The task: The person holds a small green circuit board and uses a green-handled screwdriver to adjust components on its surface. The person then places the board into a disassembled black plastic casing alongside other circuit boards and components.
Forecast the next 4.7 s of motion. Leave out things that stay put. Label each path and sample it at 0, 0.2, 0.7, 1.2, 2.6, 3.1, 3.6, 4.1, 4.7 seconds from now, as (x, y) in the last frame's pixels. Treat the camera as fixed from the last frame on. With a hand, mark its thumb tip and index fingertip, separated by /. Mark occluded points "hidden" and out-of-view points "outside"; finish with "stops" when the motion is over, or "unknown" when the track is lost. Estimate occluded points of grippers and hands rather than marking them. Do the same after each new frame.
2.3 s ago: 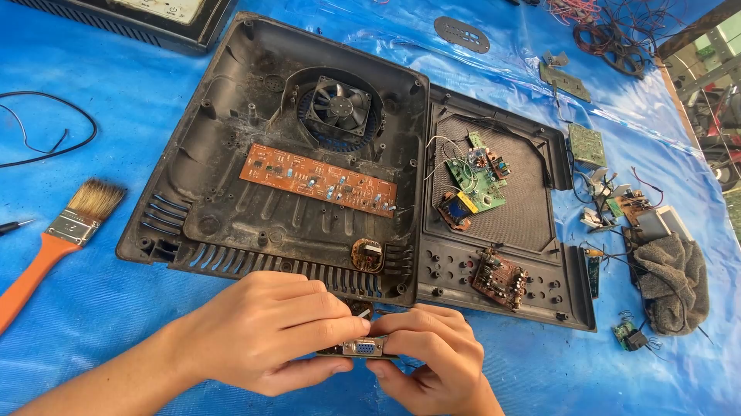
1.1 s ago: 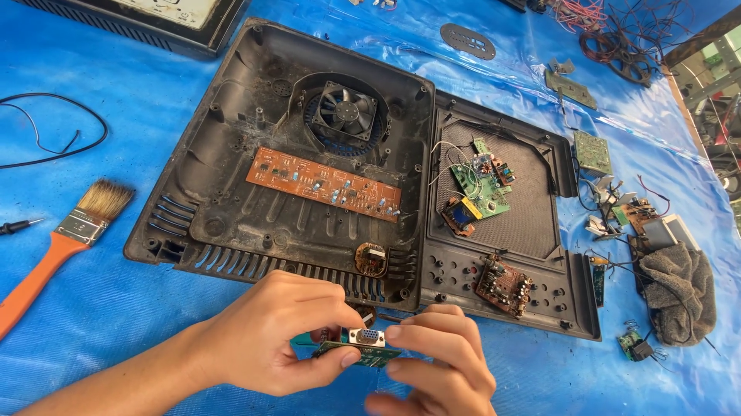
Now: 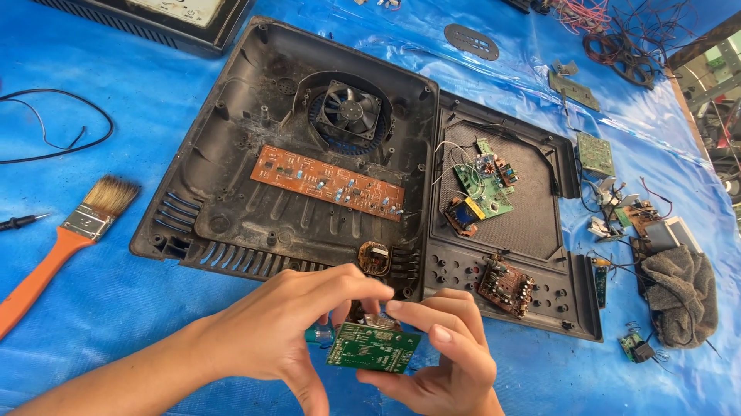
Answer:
left hand: outside/(388, 302) (304, 409)/(392, 287) outside/(384, 295) (362, 391)/(384, 304) (364, 394)/(386, 314) (366, 378)/(387, 313) (368, 381)/(384, 318) (369, 380)/(375, 318) (367, 391)/(371, 329)
right hand: (363, 377)/(439, 329) (363, 376)/(444, 324) (359, 377)/(429, 315) (362, 377)/(418, 314) (371, 381)/(418, 317) (372, 379)/(423, 318) (370, 387)/(424, 322) (371, 385)/(420, 323) (370, 392)/(418, 324)

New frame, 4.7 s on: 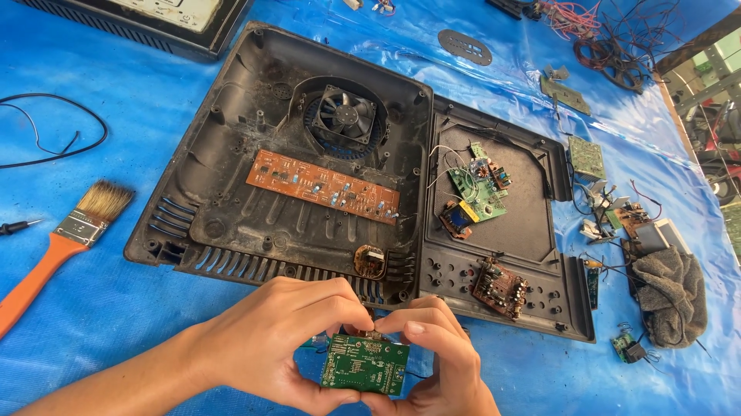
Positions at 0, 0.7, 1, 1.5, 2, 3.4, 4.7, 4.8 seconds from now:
small green circuit board with VGA port: (365, 364) (366, 357) (369, 355) (379, 333) (383, 342) (378, 331) stops
left hand: (362, 394)/(366, 332) (361, 383)/(370, 321) (361, 396)/(378, 309) (357, 342)/(361, 314) (366, 364)/(377, 309) (360, 326)/(367, 300) (367, 368)/(372, 302) (361, 384)/(374, 302)
right hand: (365, 394)/(412, 327) (369, 390)/(417, 327) (370, 390)/(423, 323) (421, 341)/(406, 301) (426, 325)/(403, 298) (351, 361)/(380, 300) (360, 355)/(382, 296) (359, 355)/(381, 295)

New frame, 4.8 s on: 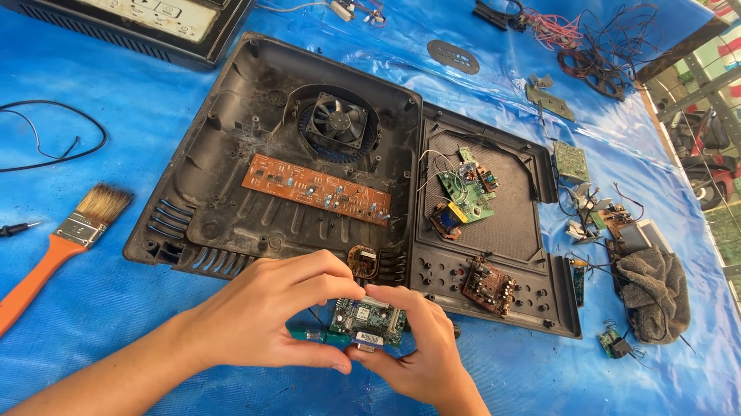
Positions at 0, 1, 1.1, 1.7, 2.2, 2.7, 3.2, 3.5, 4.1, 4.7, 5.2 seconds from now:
left hand: (351, 371)/(364, 295) (350, 335)/(358, 317) (350, 330)/(361, 314) (342, 319)/(350, 308) (344, 305)/(347, 297) (340, 308)/(342, 298) (334, 310)/(344, 299) (335, 307)/(346, 298) (342, 314)/(349, 301) (347, 323)/(342, 312) (350, 321)/(348, 307)
right hand: (350, 348)/(371, 291) (345, 343)/(370, 288) (348, 344)/(374, 288) (332, 355)/(360, 298) (334, 354)/(363, 296) (333, 349)/(360, 295) (333, 347)/(359, 295) (334, 349)/(360, 296) (340, 352)/(365, 300) stops

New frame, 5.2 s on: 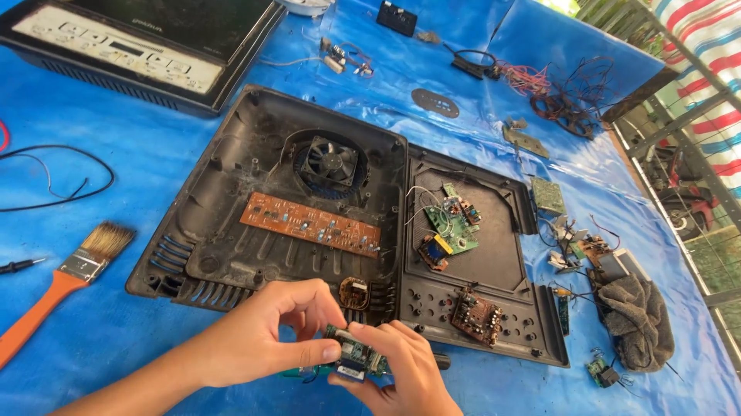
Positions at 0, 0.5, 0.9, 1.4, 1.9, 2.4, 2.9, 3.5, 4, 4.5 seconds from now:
small green circuit board with VGA port: (355, 355) (354, 348) (353, 348) (355, 349) (359, 351) (355, 348) (358, 350) (370, 345) stops
left hand: (342, 346)/(341, 333) (343, 352)/(342, 327) (341, 348)/(343, 326) (342, 346)/(348, 333) (345, 347)/(345, 348) (334, 347)/(345, 350) (340, 356)/(356, 326) (340, 350)/(342, 340) (342, 347)/(342, 341) (345, 351)/(346, 345)
right hand: (334, 376)/(354, 325) (333, 369)/(359, 322) (336, 368)/(359, 322) (334, 377)/(360, 322) (335, 373)/(356, 317) (337, 379)/(356, 321) (343, 380)/(367, 322) stops

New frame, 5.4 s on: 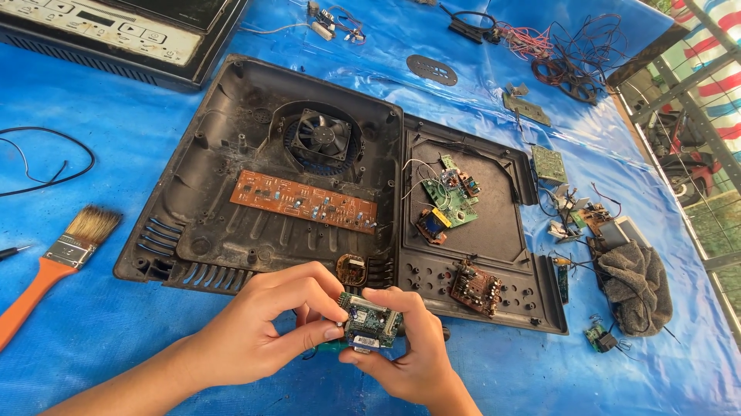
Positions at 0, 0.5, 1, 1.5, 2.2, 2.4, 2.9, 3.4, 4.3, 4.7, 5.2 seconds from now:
small green circuit board with VGA port: (369, 321) (371, 320) (371, 323) (372, 320) (371, 320) (372, 321) (372, 309) (358, 309) (359, 312) stops
left hand: (340, 329)/(343, 324) (344, 329)/(344, 323) (346, 330)/(349, 331) (346, 324)/(348, 320) (345, 328)/(350, 319) (347, 327)/(351, 321) (340, 317)/(341, 310) (348, 335)/(352, 286) (345, 337)/(352, 289) (346, 344)/(356, 304) (342, 332)/(360, 305)
right hand: (346, 354)/(369, 295) (396, 327)/(361, 295) (398, 301)/(363, 299) (404, 305)/(363, 294) (379, 310)/(359, 297) (385, 310)/(359, 297) (407, 306)/(377, 296) (397, 305)/(380, 283) (386, 319)/(386, 290) (390, 309)/(382, 291) (385, 301)/(378, 296)

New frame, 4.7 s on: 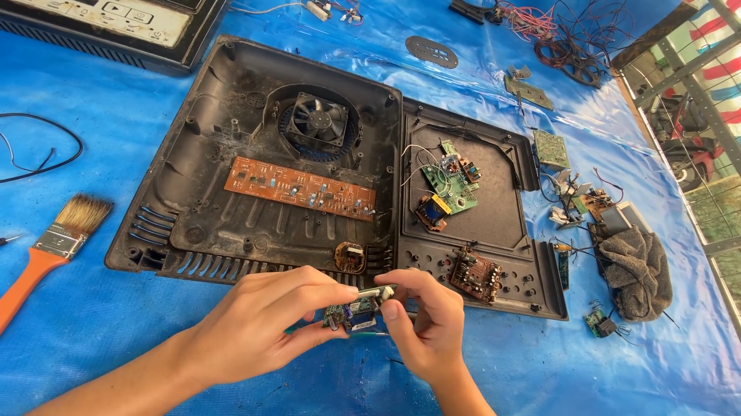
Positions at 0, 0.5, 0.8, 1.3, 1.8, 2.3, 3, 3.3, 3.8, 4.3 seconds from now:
small green circuit board with VGA port: (358, 309) (359, 306) (362, 306) (361, 306) (361, 300) (354, 318) (339, 320) (339, 323) (340, 351) (339, 355)
left hand: (342, 336)/(352, 295) (339, 323)/(357, 296) (344, 329)/(358, 297) (348, 335)/(355, 291) (350, 347)/(338, 301) (340, 319)/(350, 298) (336, 314)/(336, 300) (334, 313)/(329, 297) (336, 344)/(312, 339) (334, 353)/(312, 344)
right hand: (387, 300)/(379, 282) (383, 291)/(376, 286) (387, 289)/(376, 290) (389, 291)/(381, 294) (396, 284)/(388, 279) (376, 301)/(370, 298) (347, 318)/(346, 296) (347, 317)/(348, 301) (342, 347)/(347, 329) (342, 351)/(347, 337)

